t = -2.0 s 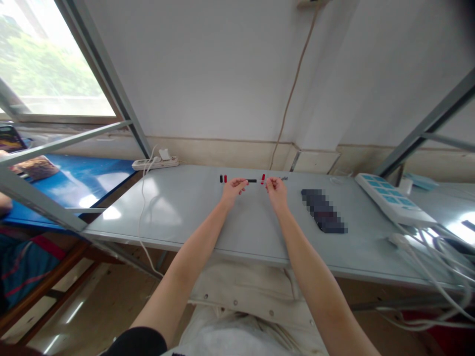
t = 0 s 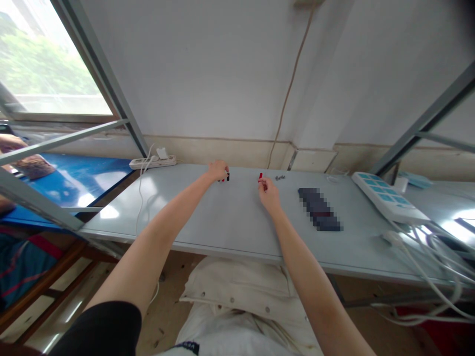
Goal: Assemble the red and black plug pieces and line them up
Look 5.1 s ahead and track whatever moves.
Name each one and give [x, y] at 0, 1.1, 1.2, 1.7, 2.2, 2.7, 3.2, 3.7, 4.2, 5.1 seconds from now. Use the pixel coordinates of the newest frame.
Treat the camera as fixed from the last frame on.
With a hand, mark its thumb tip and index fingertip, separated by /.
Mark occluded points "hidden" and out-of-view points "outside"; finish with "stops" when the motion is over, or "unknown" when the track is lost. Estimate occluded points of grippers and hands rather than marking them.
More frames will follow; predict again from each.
red plug piece: [260, 180] [258, 182] [255, 182] [249, 179] [248, 178] [247, 179] [247, 180] [248, 184] [246, 174] [233, 177]
left hand: [227, 176]/[228, 173] [257, 183]/[257, 182] [254, 184]/[254, 182] [246, 182]/[244, 181] [244, 181]/[243, 179] [244, 180]/[243, 179] [244, 180]/[243, 178] [248, 183]/[247, 183] [245, 172]/[244, 170] [232, 176]/[232, 174]
right hand: [261, 184]/[258, 181] [271, 185]/[271, 183] [268, 188]/[270, 186] [263, 183]/[265, 184] [255, 185]/[255, 185] [255, 186]/[255, 187] [256, 187]/[255, 187] [254, 187]/[253, 187] [254, 183]/[254, 182] [256, 184]/[254, 183]

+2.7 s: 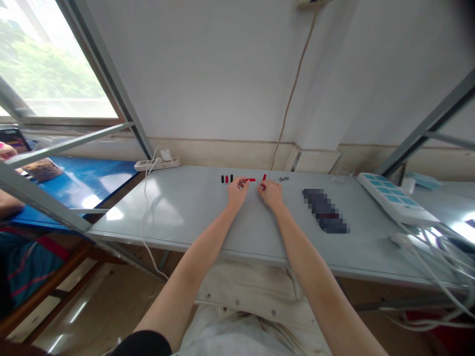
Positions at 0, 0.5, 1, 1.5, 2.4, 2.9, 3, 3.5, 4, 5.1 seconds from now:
red plug piece: [252, 180] [252, 181] [253, 185] [251, 176] [237, 178] stops
red plug piece: [264, 177] [264, 177] [264, 177] [264, 177] [264, 177] [264, 177] [264, 177] [264, 177] [264, 178] [252, 180]
left hand: [249, 181]/[247, 180] [249, 181]/[247, 180] [253, 185]/[252, 184] [249, 173]/[249, 171] [237, 177]/[236, 176] [236, 177]/[236, 174] [240, 175]/[240, 172] [259, 185]/[263, 175] [264, 181]/[264, 180] [248, 181]/[246, 183]
right hand: [260, 187]/[260, 188] [260, 188]/[259, 188] [258, 188]/[258, 188] [259, 184]/[259, 184] [261, 185]/[259, 184] [261, 185]/[259, 184] [264, 184]/[261, 183] [273, 183]/[271, 184] [269, 186]/[268, 184] [269, 176]/[268, 176]

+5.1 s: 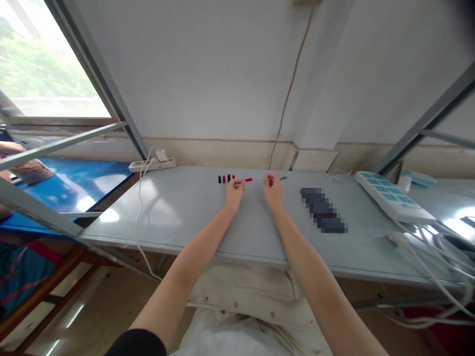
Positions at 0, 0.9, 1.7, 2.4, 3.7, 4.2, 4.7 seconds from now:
left hand: [245, 181]/[243, 183] [244, 181]/[245, 175] [235, 181]/[240, 176] [237, 183]/[239, 181] [246, 191]/[251, 188] [247, 192]/[252, 188] [241, 188]/[238, 171]
right hand: [267, 176]/[265, 176] [252, 182]/[255, 181] [243, 185]/[244, 185] [245, 185]/[248, 181] [258, 188]/[255, 187] stops

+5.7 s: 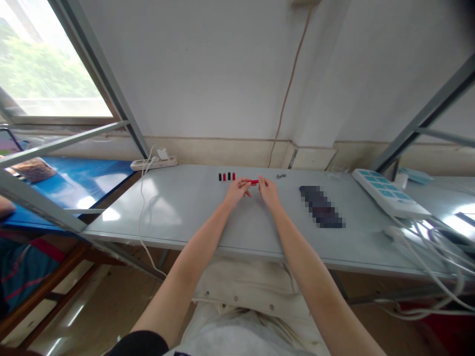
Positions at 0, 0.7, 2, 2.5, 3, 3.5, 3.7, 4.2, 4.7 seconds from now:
red plug piece: [234, 176] [234, 176] [234, 176] [234, 176] [234, 176] [234, 176] [235, 177] [238, 178] [252, 179]
red plug piece: [254, 182] [250, 183] [262, 174] stops
left hand: [252, 182]/[252, 181] [247, 178]/[247, 184] [250, 186]/[250, 189] [250, 186]/[250, 190] [250, 187]/[250, 190] [242, 185]/[238, 171] [241, 183]/[235, 168] [238, 179]/[239, 176] [248, 179]/[246, 179]
right hand: [260, 176]/[260, 188] [255, 179]/[253, 183] [261, 177]/[263, 178] stops

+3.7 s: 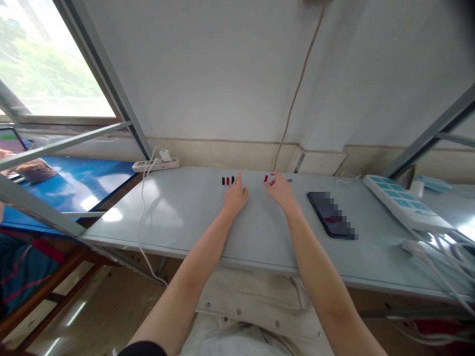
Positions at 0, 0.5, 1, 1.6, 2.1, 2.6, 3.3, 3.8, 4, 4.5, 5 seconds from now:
black plug piece: [233, 179] [233, 179] [233, 179] [233, 179] [233, 179] [233, 179] [233, 179] [233, 179] [233, 179] [233, 179] [251, 184]
red plug piece: [239, 181] [243, 183] [257, 185] [253, 186] [247, 184] [252, 188] [264, 180] [265, 181] stops
left hand: [245, 189]/[239, 173] [242, 185]/[243, 181] [254, 185]/[251, 184] [253, 185]/[252, 185] [252, 184]/[250, 185] [256, 190]/[254, 188] [266, 183]/[265, 181] [267, 184]/[264, 183] [267, 185]/[264, 184] [246, 185]/[241, 171] [247, 184]/[250, 182]
right hand: [268, 184]/[270, 175] [258, 189]/[257, 185] [268, 179]/[266, 191] [258, 183]/[259, 190] [255, 190]/[253, 187] [271, 191]/[270, 189] [271, 185]/[272, 186] [270, 185]/[271, 186] [270, 185]/[271, 186] [272, 183]/[276, 181] [266, 183]/[264, 188]

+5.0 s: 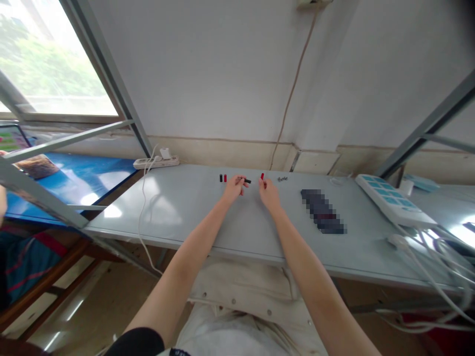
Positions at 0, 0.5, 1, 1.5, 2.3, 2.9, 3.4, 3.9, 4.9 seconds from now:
black plug piece: [247, 181] [249, 187] [251, 189] [256, 186] [250, 187] [249, 188] [247, 185] [242, 184] [259, 181]
left hand: [243, 180]/[246, 179] [247, 185]/[248, 184] [249, 188]/[250, 186] [255, 185]/[256, 184] [248, 186]/[249, 184] [246, 185]/[246, 185] [250, 187]/[250, 187] [247, 186]/[246, 186] [263, 184]/[262, 185]
right hand: [260, 180]/[259, 185] [257, 183]/[256, 196] [258, 185]/[258, 196] [263, 184]/[262, 194] [257, 187]/[257, 187] [254, 190]/[253, 189] [254, 192]/[250, 188] [261, 192]/[258, 189] [266, 186]/[265, 185]

